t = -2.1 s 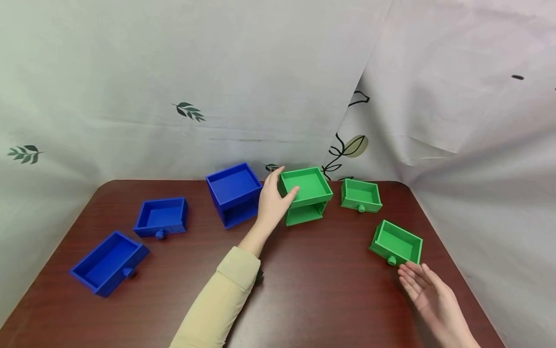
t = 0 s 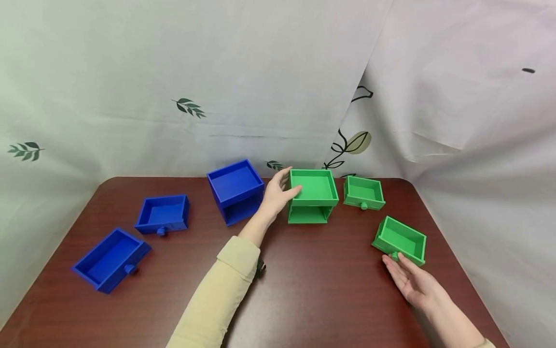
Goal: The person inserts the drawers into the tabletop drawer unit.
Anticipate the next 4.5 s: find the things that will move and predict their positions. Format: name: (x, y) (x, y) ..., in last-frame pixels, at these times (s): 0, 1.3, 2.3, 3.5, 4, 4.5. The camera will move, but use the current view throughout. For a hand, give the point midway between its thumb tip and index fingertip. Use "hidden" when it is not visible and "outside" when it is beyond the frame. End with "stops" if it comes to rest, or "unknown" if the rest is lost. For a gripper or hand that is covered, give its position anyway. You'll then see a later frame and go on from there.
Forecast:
green drawer with knob: (400, 241) (383, 234) (347, 231) (316, 228) (315, 225) (315, 223)
right hand: (397, 256) (387, 254) (349, 253) (317, 249) (316, 246) (315, 243)

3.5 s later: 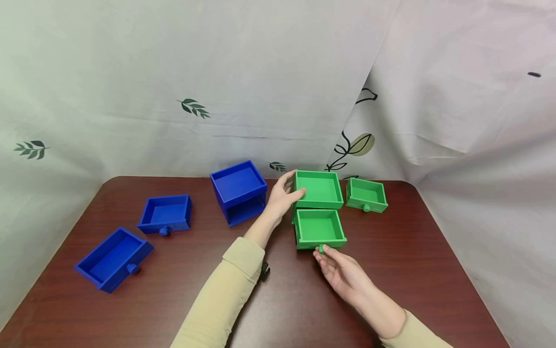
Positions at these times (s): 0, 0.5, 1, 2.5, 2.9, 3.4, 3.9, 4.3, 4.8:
green drawer with knob: (319, 229) (318, 227) (318, 224) (316, 213) stops
right hand: (320, 250) (318, 248) (318, 244) (316, 219) (315, 215) (317, 215) (328, 221) (340, 220) (358, 215)

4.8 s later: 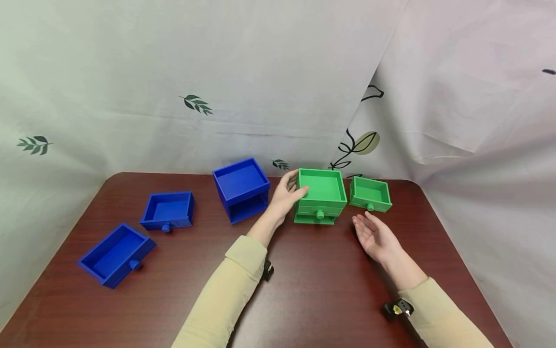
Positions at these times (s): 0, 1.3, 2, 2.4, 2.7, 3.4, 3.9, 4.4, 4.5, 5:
right hand: (362, 214) (373, 207) (373, 206) (372, 205) (371, 205) (375, 205) (376, 210) (377, 214) (377, 214) (378, 220)

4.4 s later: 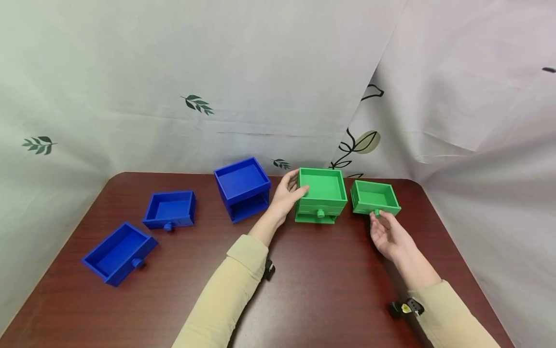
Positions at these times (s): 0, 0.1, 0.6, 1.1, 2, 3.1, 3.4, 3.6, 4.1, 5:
green drawer with knob: (375, 197) (375, 198) (374, 202) (380, 214) (366, 239) (332, 239) (325, 237) (322, 235) (320, 233) (318, 230)
right hand: (377, 213) (377, 214) (378, 219) (384, 234) (372, 260) (335, 260) (327, 257) (324, 256) (320, 253) (317, 250)

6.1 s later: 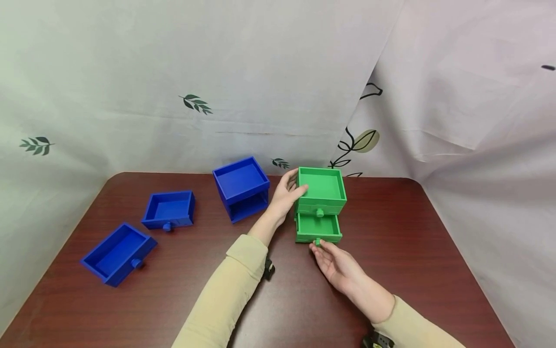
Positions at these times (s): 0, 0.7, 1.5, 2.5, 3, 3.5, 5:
right hand: (317, 244) (314, 232) (313, 222) (316, 225) (319, 230) (326, 226) (309, 186)

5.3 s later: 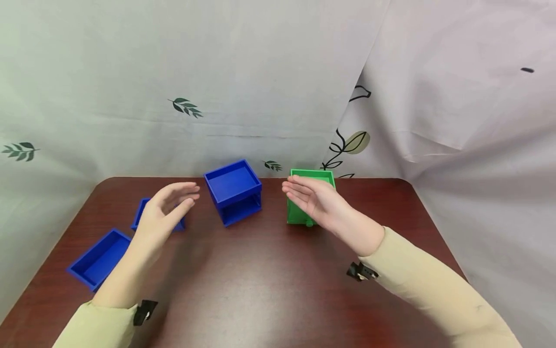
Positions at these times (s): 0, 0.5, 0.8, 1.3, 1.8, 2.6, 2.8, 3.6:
left hand: (189, 193) (162, 221) (152, 235) (148, 258) (139, 270) (125, 280) (122, 280) (119, 274)
right hand: (286, 178) (265, 171) (255, 169) (254, 163) (251, 161) (245, 162) (245, 163) (238, 165)

